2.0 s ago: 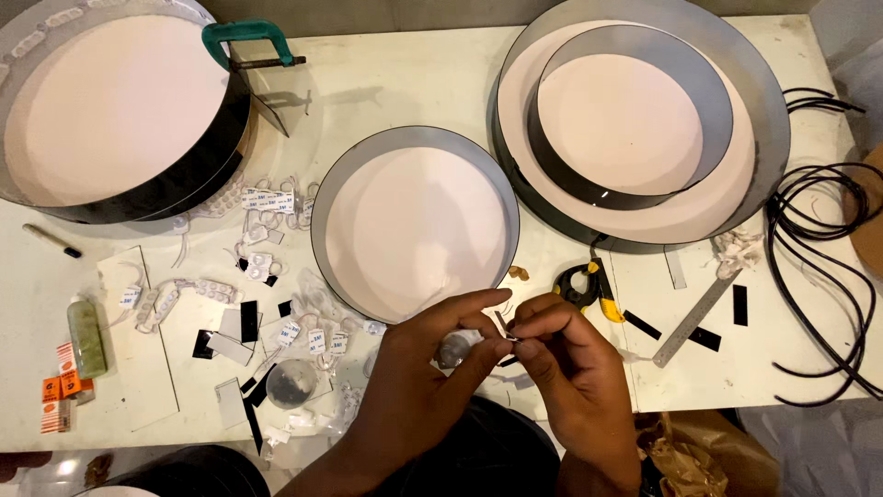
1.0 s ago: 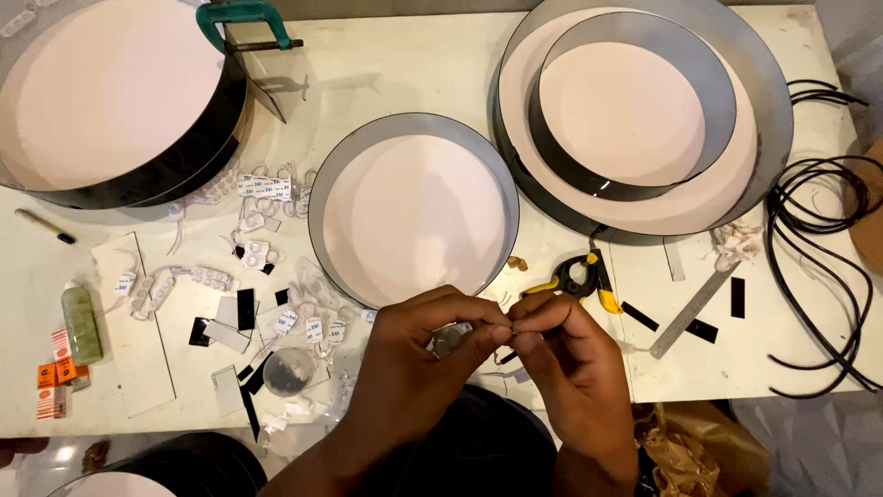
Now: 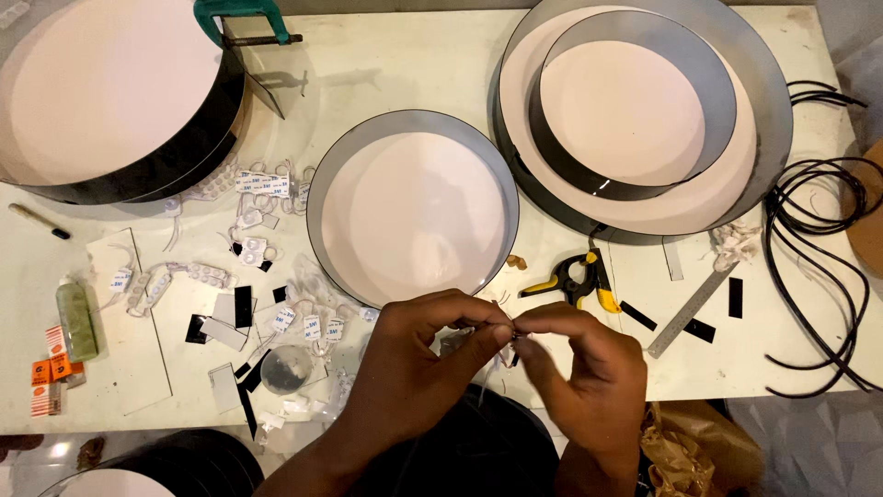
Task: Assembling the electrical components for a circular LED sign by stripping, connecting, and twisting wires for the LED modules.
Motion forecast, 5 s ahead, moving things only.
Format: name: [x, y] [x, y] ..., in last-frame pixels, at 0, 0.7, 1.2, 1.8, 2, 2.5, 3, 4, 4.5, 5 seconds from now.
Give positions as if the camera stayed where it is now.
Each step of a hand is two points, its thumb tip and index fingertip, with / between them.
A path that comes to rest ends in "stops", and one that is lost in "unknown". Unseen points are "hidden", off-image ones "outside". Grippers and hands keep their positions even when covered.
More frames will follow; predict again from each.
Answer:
white LED module string with wires: [476, 341] [485, 350] [477, 354] [502, 367] [510, 375] [507, 373] [504, 385] [495, 352] [477, 342] [456, 366]
left hand: [506, 327]/[510, 336] [512, 333]/[513, 343] [498, 345]/[511, 341] [497, 343]/[510, 347] [498, 346]/[516, 345] [485, 339]/[507, 345] [500, 374]/[495, 368] [505, 370]/[498, 327] [484, 386]/[490, 362] [462, 316]/[475, 321]
right hand: [518, 336]/[520, 323] [527, 337]/[525, 334] [526, 330]/[523, 335] [527, 332]/[523, 336] [529, 333]/[524, 340] [514, 344]/[515, 340] [500, 346]/[500, 351] [503, 344]/[509, 345] [493, 335]/[495, 343] [486, 351]/[498, 349]

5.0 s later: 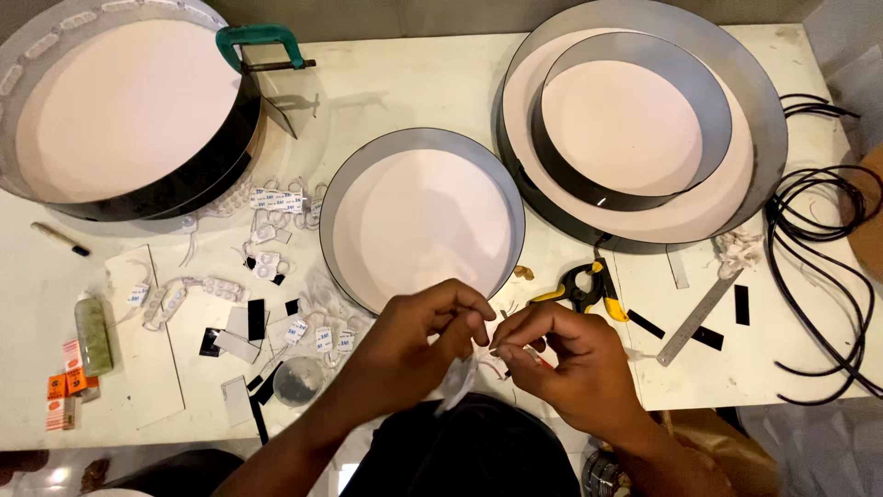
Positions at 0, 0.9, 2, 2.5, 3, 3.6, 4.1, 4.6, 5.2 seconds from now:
white LED module string with wires: [472, 366] [481, 395] [529, 359] [513, 348] [521, 347] [514, 390] [544, 349] [531, 377] [533, 375]
left hand: [477, 317]/[489, 322] [507, 369]/[520, 363] [508, 335]/[519, 341] [498, 334]/[501, 332] [504, 339]/[505, 345] [506, 339]/[511, 339] [481, 339]/[495, 346] [504, 349]/[511, 332] [481, 326]/[487, 311]
right hand: [500, 352]/[512, 349] [540, 407]/[523, 384] [538, 333]/[535, 339] [500, 359]/[510, 325] [512, 339]/[513, 344] [506, 350]/[510, 350] [527, 343]/[522, 352] [511, 338]/[516, 345] [519, 337]/[518, 339]

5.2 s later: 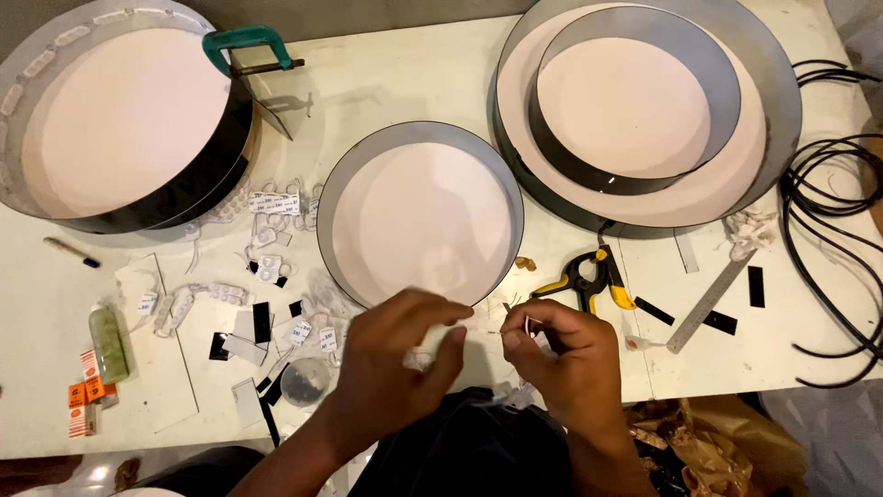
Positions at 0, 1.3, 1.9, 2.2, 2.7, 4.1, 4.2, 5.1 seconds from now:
white LED module string with wires: [524, 373] [509, 359] [503, 341] [515, 360] [497, 361] [495, 366] [494, 365] [482, 338]
left hand: [463, 327]/[469, 312] [465, 340]/[460, 328] [470, 344]/[469, 356] [450, 319]/[458, 307] [463, 344]/[460, 356] [456, 330]/[470, 328] [452, 342]/[461, 331] [512, 354]/[490, 317]
right hand: [509, 335]/[507, 337] [503, 335]/[502, 332] [490, 338]/[486, 337] [501, 331]/[499, 329] [484, 338]/[488, 343] [491, 342]/[484, 333] [489, 341]/[482, 336] [506, 318]/[506, 310]

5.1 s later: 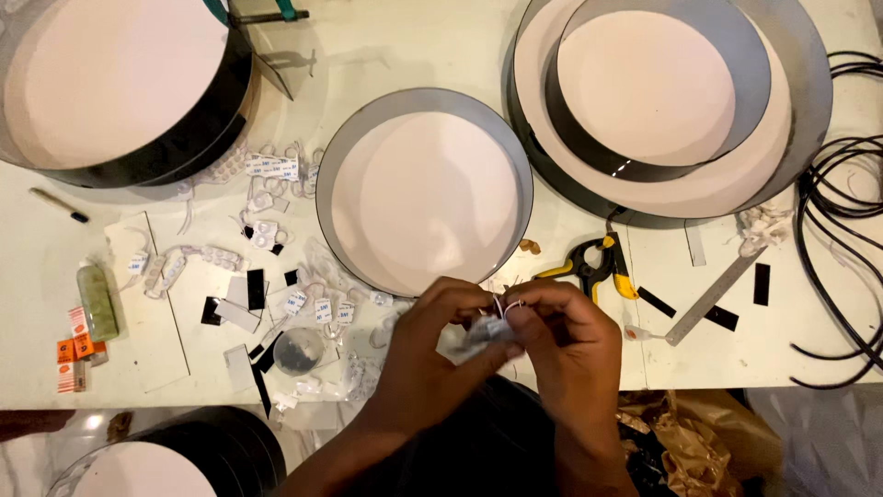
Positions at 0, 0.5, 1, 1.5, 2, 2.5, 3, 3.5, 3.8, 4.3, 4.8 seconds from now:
white LED module string with wires: [488, 329] [504, 322] [473, 317] [474, 329] [462, 335] [472, 343] [495, 340] [500, 336] [491, 341] [490, 329] [459, 329]
left hand: [519, 347]/[498, 308] [514, 323]/[490, 301] [464, 333]/[483, 292] [465, 322]/[475, 309] [495, 340]/[496, 334] [488, 373]/[493, 340] [471, 344]/[493, 312] [470, 340]/[481, 333] [477, 348]/[483, 323] [460, 320]/[478, 314] [436, 327]/[458, 335]
right hand: [514, 309]/[514, 300] [526, 303]/[539, 310] [516, 309]/[523, 305] [506, 339]/[509, 337] [509, 332]/[505, 323] [502, 339]/[504, 332] [500, 342]/[507, 341] [505, 345]/[505, 320] [504, 348]/[506, 338] [515, 342]/[501, 312] [513, 326]/[501, 310]

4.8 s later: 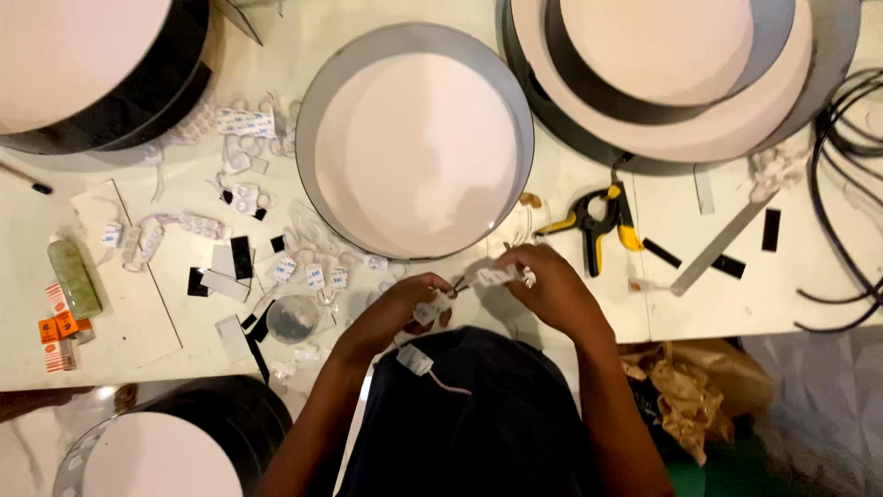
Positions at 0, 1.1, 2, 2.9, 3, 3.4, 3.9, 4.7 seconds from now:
white LED module string with wires: [455, 289] [459, 281] [490, 291] [489, 300] [489, 301] [483, 299] stops
red lighter: hidden [529, 305] [505, 300] stops
left hand: [430, 288]/[454, 294] [459, 280]/[465, 273] [493, 280]/[492, 285] [488, 289]/[490, 298] [489, 290]/[491, 300] [482, 287]/[484, 294] [482, 295]/[476, 296] [484, 297]/[479, 294]
right hand: [511, 283]/[499, 267] [530, 297]/[521, 298] [513, 273]/[496, 299] [515, 272]/[493, 299] [511, 273]/[490, 300] [505, 277]/[485, 304] [504, 281]/[489, 317] [502, 280]/[483, 307]

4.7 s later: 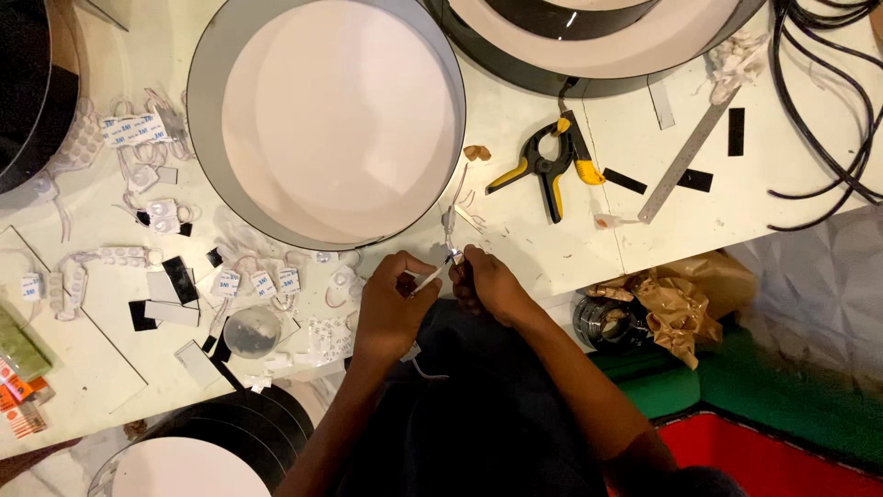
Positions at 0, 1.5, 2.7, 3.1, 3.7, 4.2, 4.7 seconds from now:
white LED module string with wires: [430, 276] [416, 266] [404, 274] [383, 280] [374, 278] [367, 287] [376, 280]
red lighter: [462, 275] [470, 253] [500, 235] [513, 235] [486, 226] [477, 222] [475, 222]
left hand: [434, 275]/[430, 272] [407, 253]/[414, 246] [321, 294]/[324, 287] [322, 296]/[316, 287] [441, 257]/[440, 241] [436, 266]/[437, 257] [433, 258]/[437, 264]
right hand: [455, 250]/[442, 280] [441, 258]/[437, 251] [481, 233]/[493, 224] [507, 237]/[513, 225] [478, 235]/[483, 228] [483, 231]/[484, 223] [477, 228]/[477, 216]

